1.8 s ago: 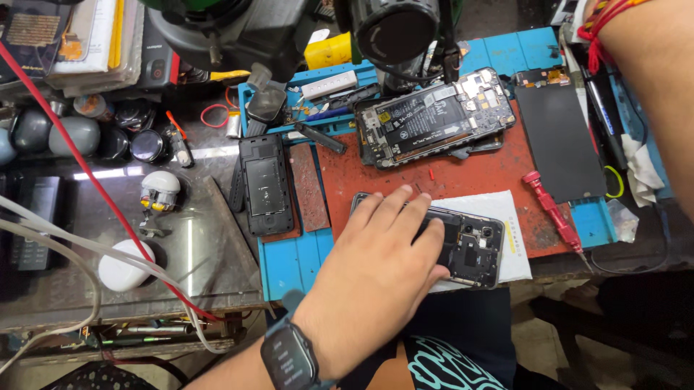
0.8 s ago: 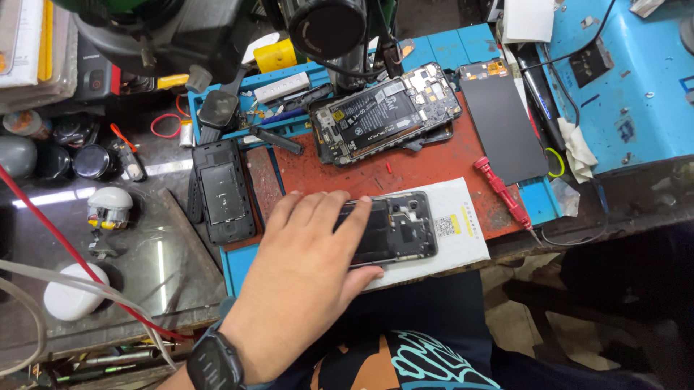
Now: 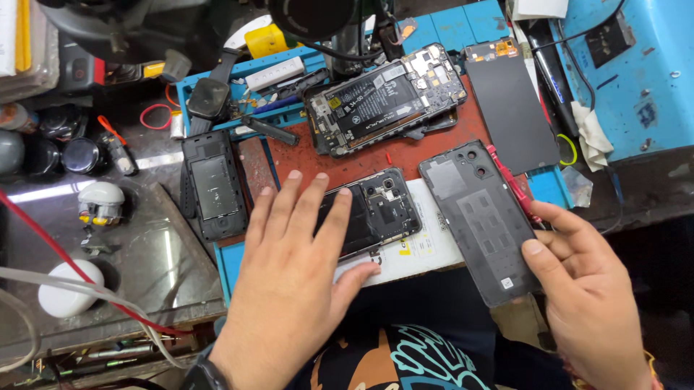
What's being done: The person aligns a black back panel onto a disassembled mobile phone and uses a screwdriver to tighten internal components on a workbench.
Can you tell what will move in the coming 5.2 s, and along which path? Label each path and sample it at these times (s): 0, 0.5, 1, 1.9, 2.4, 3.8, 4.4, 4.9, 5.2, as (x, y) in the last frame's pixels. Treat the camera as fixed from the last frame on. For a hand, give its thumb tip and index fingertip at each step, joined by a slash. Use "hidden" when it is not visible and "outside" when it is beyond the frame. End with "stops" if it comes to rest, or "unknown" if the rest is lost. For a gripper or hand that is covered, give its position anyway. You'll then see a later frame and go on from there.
opened smartphone with black interior and silver frame: (349, 220) (334, 227) (341, 230) (328, 223) stops
black phone back panel: (483, 222) (423, 309) (380, 349) (440, 301) (453, 266) (418, 239) stops
left hand: (374, 268)/(342, 192) (411, 298)/(413, 253) (378, 340)/(386, 288) (418, 282)/(420, 236) (363, 260)/(378, 225) (453, 279)/(447, 233) (459, 278)/(446, 234) (466, 278)/(448, 237) (466, 282)/(448, 238)
right hand: (533, 247)/(531, 211) (496, 328)/(492, 306) (412, 247)/(408, 213) (497, 265)/(481, 244) (514, 216)/(504, 200) (477, 196)/(485, 187) (473, 198)/(493, 194) (484, 220)/(497, 205) (496, 232)/(508, 220)

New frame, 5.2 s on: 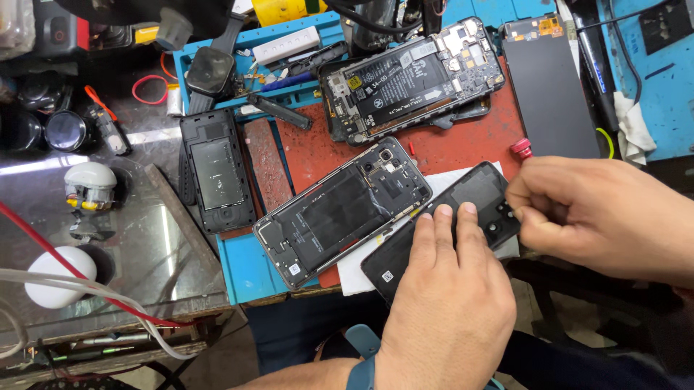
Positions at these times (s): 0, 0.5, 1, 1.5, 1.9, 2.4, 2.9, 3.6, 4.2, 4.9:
black phone back panel: (440, 236) (446, 232) (449, 233) (446, 233) (446, 229) (456, 230) (443, 238) (440, 241) stops
left hand: (492, 282)/(471, 234) (483, 279)/(473, 227) (477, 281)/(475, 224) (476, 283)/(474, 229) (465, 276)/(473, 222) (455, 319)/(450, 267) (442, 308)/(450, 260) (461, 279)/(465, 217) (461, 281)/(464, 214) (462, 285)/(465, 218)
right hand: (517, 226)/(530, 213) (622, 320)/(640, 298) (569, 272)/(623, 276) (542, 224)/(563, 224) (584, 258)/(594, 239) (520, 261)/(521, 241) (506, 181)/(506, 165) (492, 194)/(512, 188) (546, 181)/(564, 195) (514, 200)/(502, 178)

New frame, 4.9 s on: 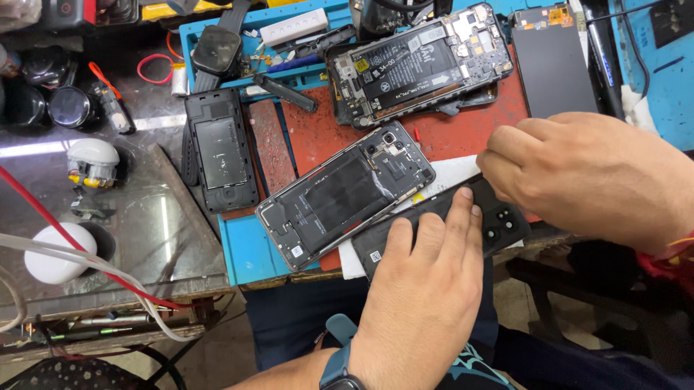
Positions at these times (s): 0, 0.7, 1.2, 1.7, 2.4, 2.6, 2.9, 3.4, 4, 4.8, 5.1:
black phone back panel: (442, 230) (440, 251) (452, 242) (453, 239) (453, 243) (455, 242) (469, 232) (517, 301) (505, 314) (440, 243) (437, 241)
red precision screwdriver: (554, 170) (554, 170) (554, 170) (554, 170) (622, 215) (615, 222) (619, 242) (635, 256) (631, 285) (630, 284) (546, 240)
left hand: (464, 272)/(470, 205) (478, 291)/(473, 236) (481, 285)/(483, 234) (482, 279)/(484, 231) (485, 277)/(485, 218) (490, 278)/(490, 220) (500, 280)/(503, 230) (522, 382)/(570, 375) outside (461, 281)/(470, 228) (456, 275)/(465, 224)
right hand: (518, 191)/(507, 169) (504, 185)/(499, 162) (540, 158)/(533, 139) (570, 196)/(574, 167) (575, 211)/(603, 201) (574, 207)/(597, 211) (591, 207)/(582, 208) (581, 249)/(577, 210) (542, 270)/(522, 241) (554, 229)/(563, 207) (499, 207)/(506, 190)

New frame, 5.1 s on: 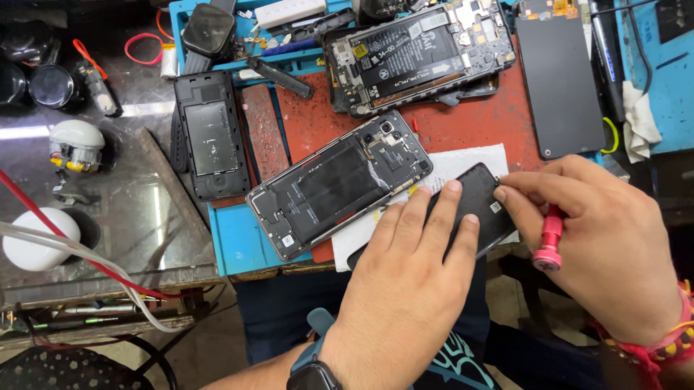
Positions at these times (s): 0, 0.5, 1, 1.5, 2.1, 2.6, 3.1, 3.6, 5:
red precision screwdriver: (552, 230) (550, 210) (653, 268) (676, 282) (674, 245) (562, 243) (558, 238) (555, 244) (545, 255)
right hand: (499, 197)/(508, 179) (525, 191)/(538, 187) (585, 250)/(596, 254) (601, 252)/(586, 246) (610, 211)/(592, 211) (523, 236)/(523, 206) (524, 234)/(535, 208) (523, 236)/(531, 213) (519, 242)/(529, 225)

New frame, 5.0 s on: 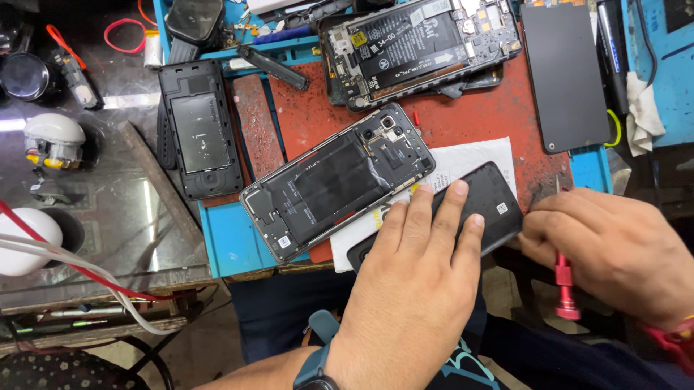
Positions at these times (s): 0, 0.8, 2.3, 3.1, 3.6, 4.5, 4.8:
red precision screwdriver: (564, 269) (570, 263) (553, 274) (554, 286) (545, 281) (557, 273) (632, 293)
right hand: (522, 242)/(533, 224) (523, 248)/(535, 227) (521, 241)/(533, 232) (515, 249)/(526, 231) (515, 249)/(528, 229) (519, 254)/(539, 237) (583, 261)/(563, 244)

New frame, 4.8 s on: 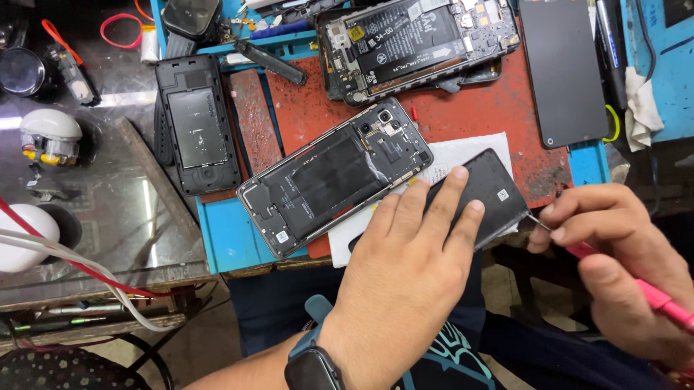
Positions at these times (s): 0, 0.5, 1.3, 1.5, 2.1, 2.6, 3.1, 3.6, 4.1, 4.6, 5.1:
black phone back panel: (442, 219) (455, 209) (460, 253) (451, 254) (453, 310) (446, 299) (455, 316) (427, 272) (431, 271) (448, 275) (451, 277)
red precision screwdriver: (629, 284) (642, 295) (572, 290) (540, 295) (553, 283) (610, 272) (616, 247) (668, 256) (498, 329) (520, 328) (530, 318)
left hand: (456, 260)/(472, 200) (445, 257)/(465, 191) (441, 254)/(453, 205) (440, 264)/(431, 190) (426, 372)/(385, 255) (375, 299)/(316, 221) (422, 331)/(440, 292) (398, 299)/(408, 263) (409, 300)/(417, 261) (424, 313)/(427, 267) (425, 318)/(429, 272)
right hand: (580, 252)/(560, 237) (571, 265)/(599, 293) (514, 271)/(492, 280) (496, 293)/(487, 304) (516, 301)/(549, 312) (528, 271)/(525, 279) (529, 249)/(519, 233) (564, 253)/(613, 271) (477, 281)/(496, 287) (482, 279)/(511, 289) (483, 260)/(526, 276)

